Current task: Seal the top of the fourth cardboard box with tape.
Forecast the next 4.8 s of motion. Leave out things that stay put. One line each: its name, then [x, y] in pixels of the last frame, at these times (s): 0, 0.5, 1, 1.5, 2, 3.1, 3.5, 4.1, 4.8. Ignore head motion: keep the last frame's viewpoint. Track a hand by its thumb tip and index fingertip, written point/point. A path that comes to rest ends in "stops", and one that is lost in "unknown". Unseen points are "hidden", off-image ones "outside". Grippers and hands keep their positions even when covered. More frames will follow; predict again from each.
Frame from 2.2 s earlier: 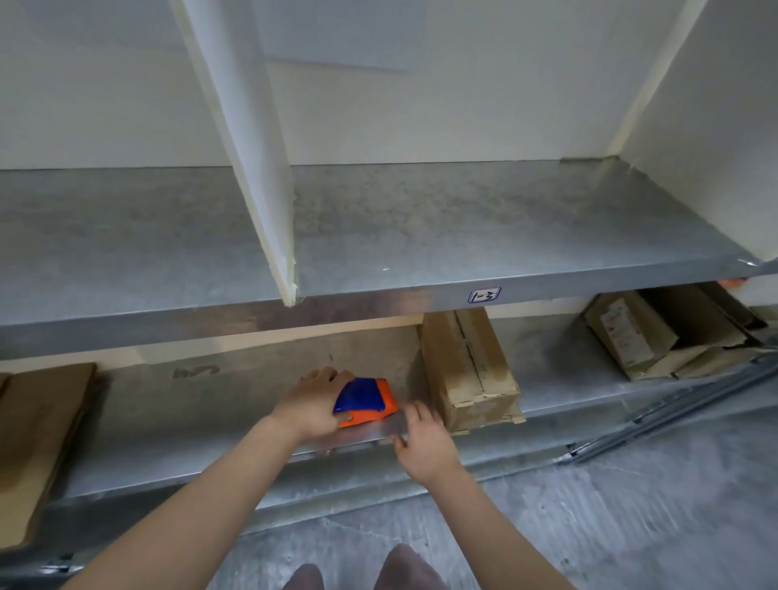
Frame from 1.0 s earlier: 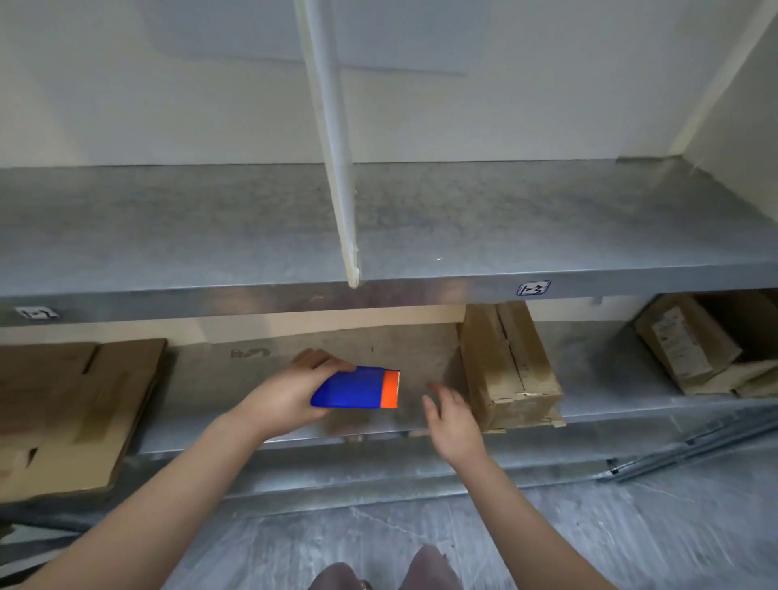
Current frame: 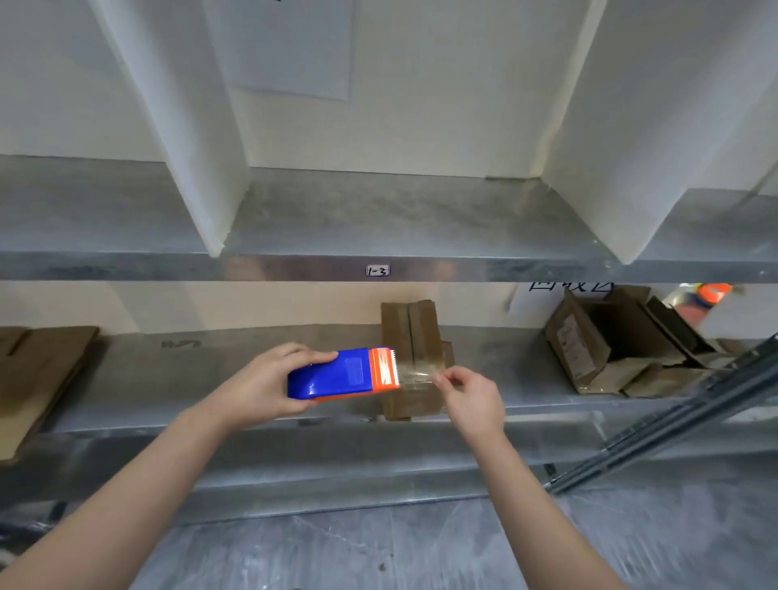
blue and orange tape dispenser: [338, 373] [333, 380] [348, 372] [353, 374] [340, 375] [346, 380] [341, 374] [344, 375] [323, 387]
left hand: [313, 400]/[336, 352] [307, 408]/[328, 360] [328, 395]/[343, 354] [336, 398]/[348, 356] [320, 403]/[336, 356] [337, 390]/[350, 355] [326, 388]/[341, 352] [339, 394]/[343, 358] [313, 400]/[321, 370]
right hand: [438, 371]/[438, 379] [464, 371]/[464, 383] [454, 371]/[452, 376] [435, 375]/[441, 352] [427, 370]/[433, 349] stops

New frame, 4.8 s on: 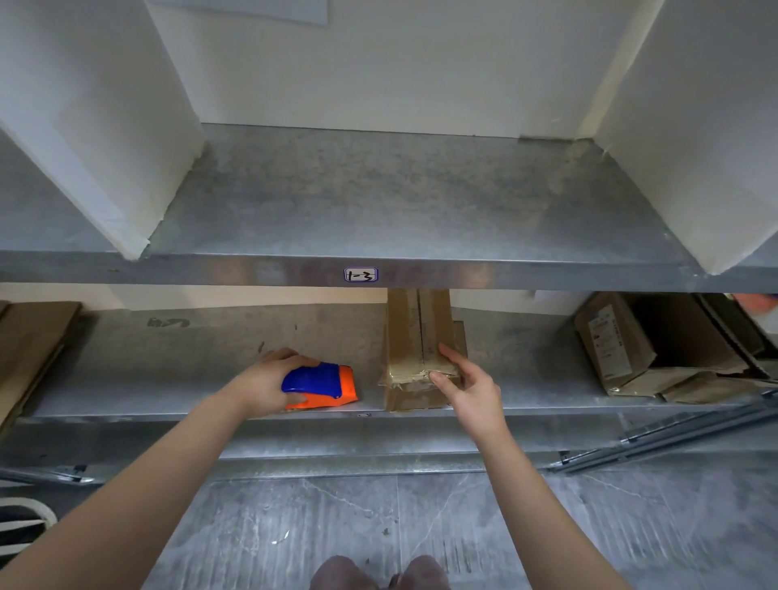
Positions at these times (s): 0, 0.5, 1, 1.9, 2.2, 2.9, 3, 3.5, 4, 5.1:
small narrow cardboard box: [421, 347] [418, 346] [421, 351] [422, 349] [426, 347] [427, 354] [430, 355] [432, 356] [438, 363] [437, 362]
left hand: [303, 398]/[314, 363] [409, 404]/[417, 366] [395, 403]/[394, 363] [399, 390]/[386, 358] [398, 406]/[393, 360] [415, 412]/[414, 376] [419, 406]/[410, 360] [417, 376]/[414, 335] [413, 381]/[387, 341] [423, 394]/[412, 356]
right hand: [429, 374]/[438, 346] [435, 384]/[441, 353] [437, 400]/[433, 372] [450, 391]/[456, 364] [454, 392]/[465, 368] [446, 392]/[466, 365] [443, 391]/[468, 364] [436, 394]/[473, 356] [483, 383]/[499, 364] [447, 398]/[471, 359]

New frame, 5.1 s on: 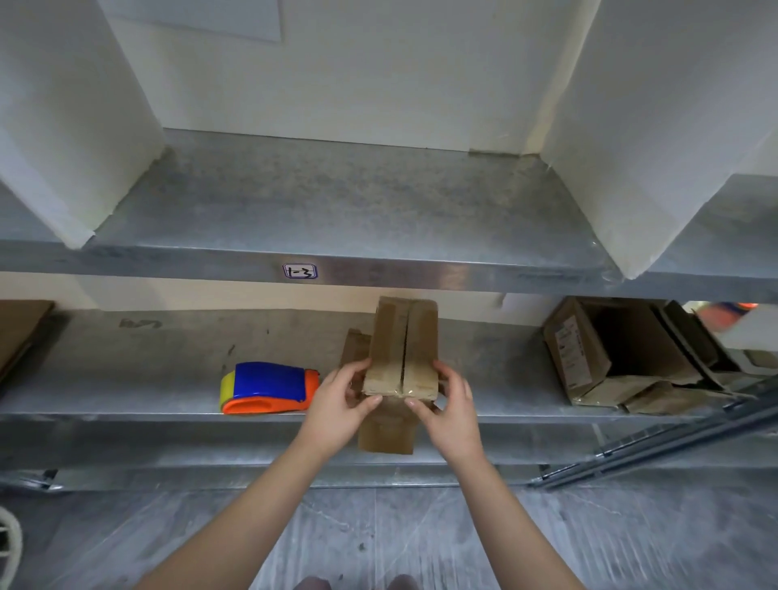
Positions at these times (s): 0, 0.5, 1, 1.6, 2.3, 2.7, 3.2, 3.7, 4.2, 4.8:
blue and orange tape dispenser: [269, 387] [269, 387] [237, 388] [233, 380] [230, 380] [231, 380] [188, 374] [170, 372] [218, 417] [300, 408]
left hand: [381, 396]/[372, 359] [328, 394]/[332, 361] [239, 414]/[247, 373] [245, 405]/[261, 362] [242, 403]/[261, 367] [238, 405]/[259, 367] [199, 394]/[221, 361] [178, 389]/[205, 348] [220, 430]/[243, 373] [272, 429]/[285, 362]
right hand: [405, 401]/[431, 363] [402, 385]/[405, 364] [281, 401]/[289, 374] [307, 415]/[323, 388] [306, 413]/[321, 386] [303, 418]/[322, 385] [308, 400]/[321, 381] [284, 377]/[288, 367] [323, 404]/[313, 403] [457, 376]/[455, 386]

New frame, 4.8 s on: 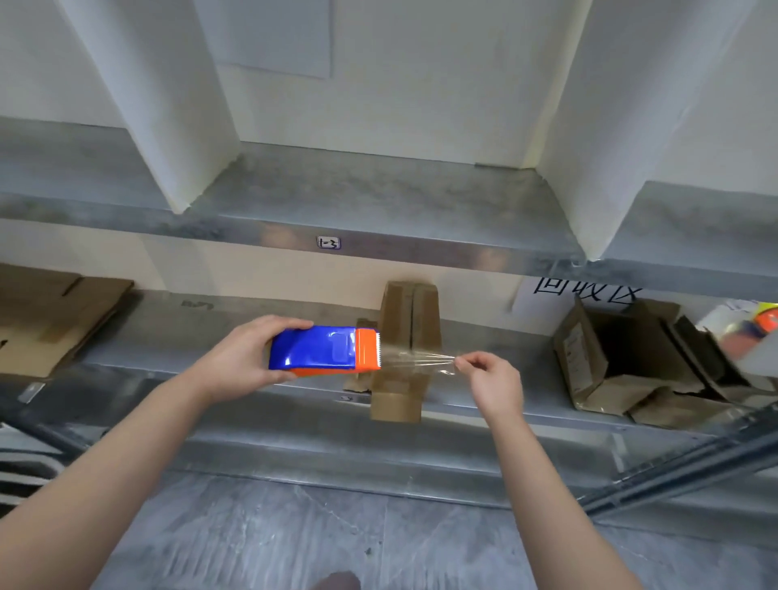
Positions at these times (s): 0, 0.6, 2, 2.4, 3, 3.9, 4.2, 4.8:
blue and orange tape dispenser: [320, 350] [331, 333] [323, 319] [302, 315] [330, 326] [317, 333] [325, 331] [326, 337]
left hand: [296, 377]/[311, 322] [311, 356]/[325, 314] [302, 346]/[317, 304] [282, 342]/[301, 298] [312, 337]/[329, 306] [299, 350]/[312, 314] [319, 346]/[325, 317] [316, 357]/[321, 319]
right hand: [456, 356]/[455, 365] [445, 358]/[447, 359] [412, 344]/[421, 325] stops

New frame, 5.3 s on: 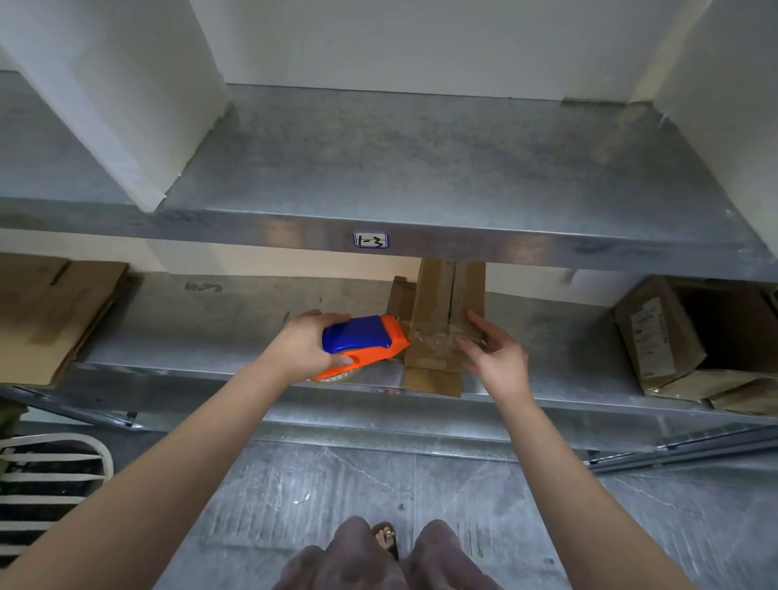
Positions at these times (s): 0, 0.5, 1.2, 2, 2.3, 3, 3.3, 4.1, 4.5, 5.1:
blue and orange tape dispenser: [359, 344] [354, 344] [324, 349] [315, 349] stops
small narrow cardboard box: [444, 322] [444, 324] [445, 326] [449, 328] [450, 326] [448, 327] [450, 331] [453, 333] [455, 334] [460, 369]
left hand: [351, 361]/[348, 314] [349, 349]/[350, 310] [312, 362]/[328, 324] [431, 351]/[439, 322] [428, 357]/[438, 326] [427, 336]/[419, 309] [407, 344]/[430, 316] [440, 347]/[434, 301] [452, 336]/[439, 295] [447, 357]/[421, 307]
right hand: [456, 336]/[468, 312] [455, 335]/[468, 310] [457, 338]/[467, 313] [472, 352]/[475, 329] [466, 355]/[460, 337] [464, 346]/[464, 335] [483, 359]/[474, 327] [467, 347]/[478, 325] [455, 344]/[484, 314] [473, 379]/[489, 334]

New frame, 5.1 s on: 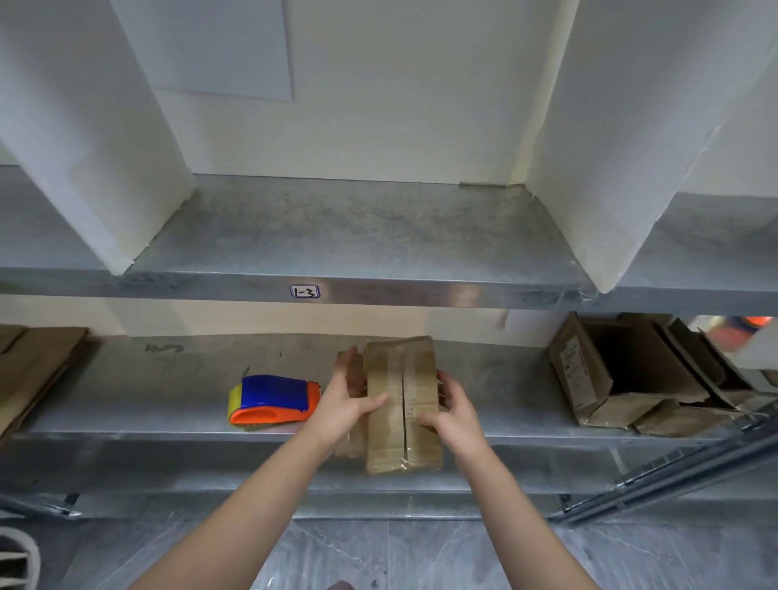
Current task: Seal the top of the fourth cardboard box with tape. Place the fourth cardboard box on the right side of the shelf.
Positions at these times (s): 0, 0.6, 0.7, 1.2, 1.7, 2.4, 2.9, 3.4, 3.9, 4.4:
small narrow cardboard box: [401, 405] [402, 346] [404, 354] [402, 380] [417, 378] [557, 376] [554, 381] [554, 366] stops
left hand: [389, 395]/[366, 351] [393, 388]/[361, 323] [394, 397]/[371, 342] [388, 432]/[363, 395] [351, 424]/[354, 382] [551, 429]/[515, 380] [568, 417]/[524, 391] [533, 445]/[530, 405] [445, 525]/[451, 469] [68, 564]/[83, 496]
right hand: [415, 415]/[429, 374] [422, 376]/[435, 350] [423, 391]/[439, 363] [405, 445]/[436, 400] [415, 429]/[443, 393] [575, 431]/[596, 395] [581, 424]/[600, 414] [599, 458]/[620, 431] [485, 524]/[486, 477] [115, 560]/[143, 499]

